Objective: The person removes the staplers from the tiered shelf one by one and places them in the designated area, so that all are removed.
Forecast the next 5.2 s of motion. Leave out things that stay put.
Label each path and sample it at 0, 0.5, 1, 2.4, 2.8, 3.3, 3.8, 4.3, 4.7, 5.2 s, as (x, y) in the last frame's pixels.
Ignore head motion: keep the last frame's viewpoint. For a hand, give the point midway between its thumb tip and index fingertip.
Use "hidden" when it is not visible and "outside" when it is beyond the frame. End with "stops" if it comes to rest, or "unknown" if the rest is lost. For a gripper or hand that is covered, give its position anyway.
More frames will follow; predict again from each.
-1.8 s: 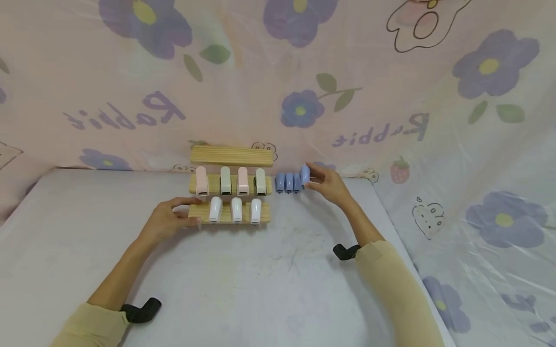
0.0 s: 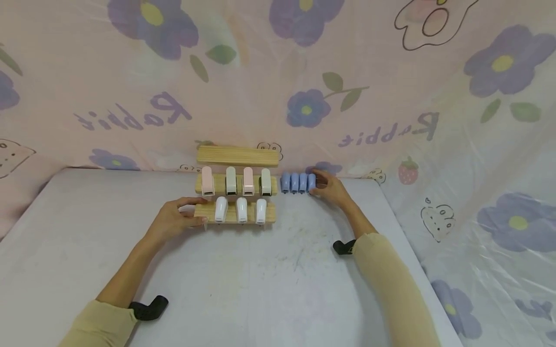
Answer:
pale green mini stapler: (266, 181) (266, 181) (266, 181) (266, 181) (266, 181) (266, 181) (270, 180) (279, 181) (288, 184) (289, 193)
right hand: (314, 180) (313, 177) (313, 176) (281, 183) (274, 179) (269, 180) (272, 180) (281, 181) (291, 184) (292, 191)

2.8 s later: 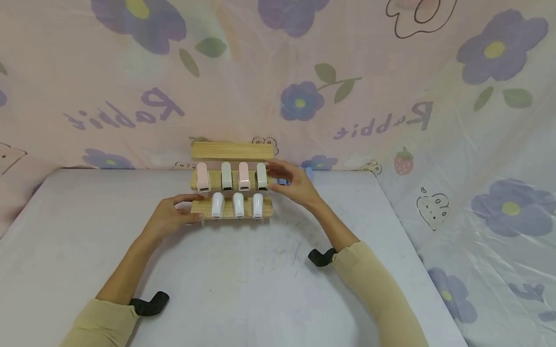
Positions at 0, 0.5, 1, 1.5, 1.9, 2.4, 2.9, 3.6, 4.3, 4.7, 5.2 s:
pale green mini stapler: (261, 175) (262, 175) (265, 175) (275, 176) (284, 178) (285, 187) (285, 190) (283, 193) (283, 194) (283, 194) (283, 199)
right hand: (269, 173) (265, 175) (268, 174) (277, 175) (287, 178) (289, 185) (287, 189) (286, 192) (286, 191) (287, 190) (289, 182)

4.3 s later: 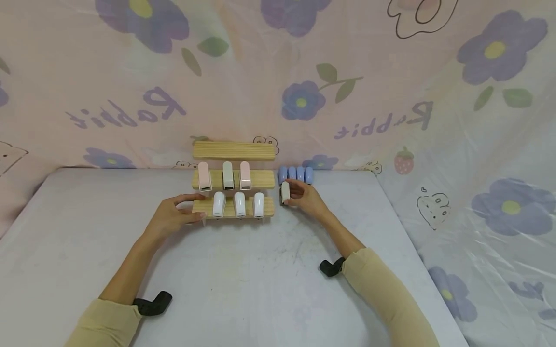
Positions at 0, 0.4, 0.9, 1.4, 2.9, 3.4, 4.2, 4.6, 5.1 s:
pink mini stapler: (245, 174) (245, 174) (245, 174) (245, 174) (245, 174) (245, 174) (245, 175) (248, 174) (261, 174)
right hand: (287, 191) (288, 189) (290, 181) (290, 173) (257, 169) (248, 171) (244, 173) (249, 172) (262, 171)

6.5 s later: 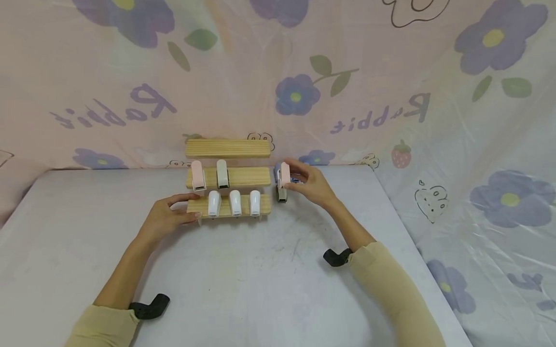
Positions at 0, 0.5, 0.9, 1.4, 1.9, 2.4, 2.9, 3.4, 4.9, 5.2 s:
pink mini stapler: (285, 174) (292, 177) (294, 181) (293, 186) (292, 189) (294, 190) stops
right hand: (287, 173) (294, 177) (296, 180) (295, 184) (293, 187) (293, 188) (294, 185) (296, 180) (261, 174) (252, 175)

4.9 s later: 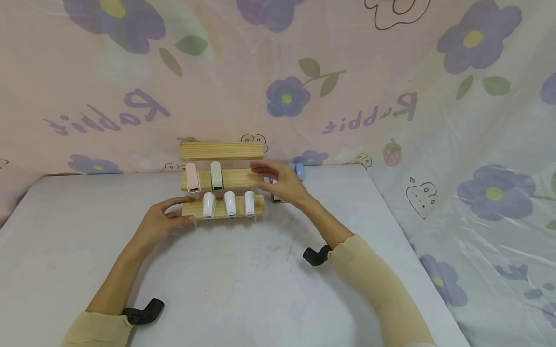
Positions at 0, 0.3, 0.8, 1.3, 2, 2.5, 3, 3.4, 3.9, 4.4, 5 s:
pale green mini stapler: (216, 174) (216, 174) (216, 174) (216, 174) (216, 176) (221, 175) (233, 173) (242, 173) (255, 173) (267, 173) (283, 175)
right hand: (255, 175) (245, 176) (235, 174) (223, 174) (214, 176) (219, 174) (231, 173) (242, 172) (255, 172) (269, 171) (285, 174)

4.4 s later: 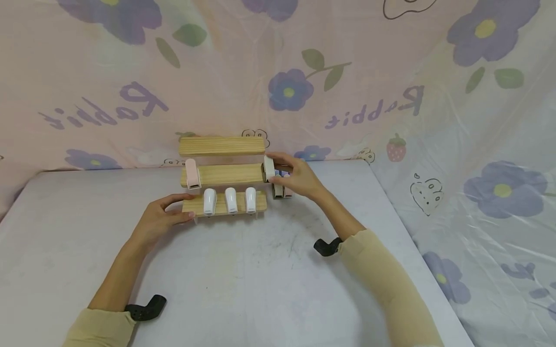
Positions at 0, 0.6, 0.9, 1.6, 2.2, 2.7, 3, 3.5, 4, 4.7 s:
pale green mini stapler: (268, 169) (285, 171) (293, 173) (299, 180) (297, 185) stops
right hand: (271, 167) (287, 170) (296, 172) (302, 178) (300, 184) (298, 185) (298, 184) (302, 183) (301, 179) (287, 179)

